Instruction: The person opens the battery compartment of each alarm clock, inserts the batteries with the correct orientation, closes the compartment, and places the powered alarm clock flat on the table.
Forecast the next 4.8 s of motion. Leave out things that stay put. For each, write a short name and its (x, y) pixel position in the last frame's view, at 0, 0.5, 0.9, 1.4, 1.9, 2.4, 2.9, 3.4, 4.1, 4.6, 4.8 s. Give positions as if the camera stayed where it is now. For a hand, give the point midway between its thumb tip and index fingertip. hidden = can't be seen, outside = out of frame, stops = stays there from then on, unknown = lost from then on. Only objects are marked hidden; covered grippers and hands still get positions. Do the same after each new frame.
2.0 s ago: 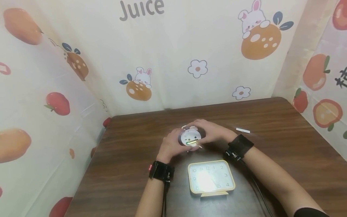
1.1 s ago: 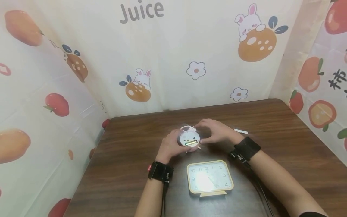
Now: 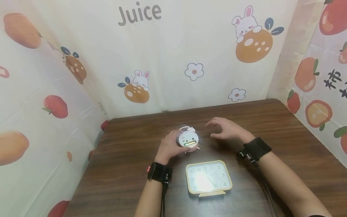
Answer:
right hand: (209, 131) (216, 131) (224, 131) (230, 132) (236, 132) (238, 133) (239, 134) (240, 135) (240, 135) stops

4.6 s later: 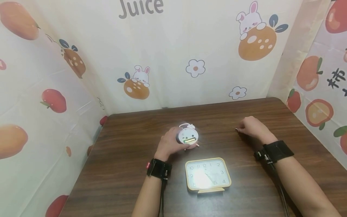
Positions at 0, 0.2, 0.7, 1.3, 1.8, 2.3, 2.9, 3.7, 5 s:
white battery cover: (237, 130) (238, 129) (236, 128) (229, 129) (224, 131) (218, 132) (211, 133) (202, 135) (194, 137)
right hand: (242, 132) (243, 132) (240, 130) (234, 130) (229, 131) (223, 133) (214, 134) (205, 135) (195, 138)

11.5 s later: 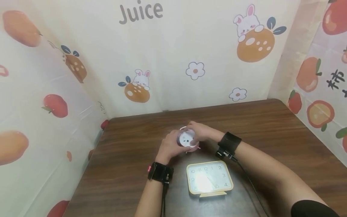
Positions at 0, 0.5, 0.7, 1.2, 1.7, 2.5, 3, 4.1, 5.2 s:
pink round alarm clock: (187, 139) (187, 140) (187, 140) (187, 140) (188, 138) (190, 139) (189, 138) (191, 140) (195, 140)
left hand: (189, 140) (188, 139) (186, 141) (187, 141) (187, 138) (190, 142) (189, 142) (191, 143) (196, 142)
right hand: (187, 138) (186, 139) (185, 143) (184, 144) (185, 141) (187, 140) (189, 139) (191, 140) (198, 141)

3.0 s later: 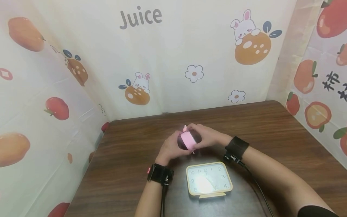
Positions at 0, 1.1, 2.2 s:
left hand: (188, 144) (190, 144) (195, 143)
right hand: (188, 140) (190, 142) (198, 143)

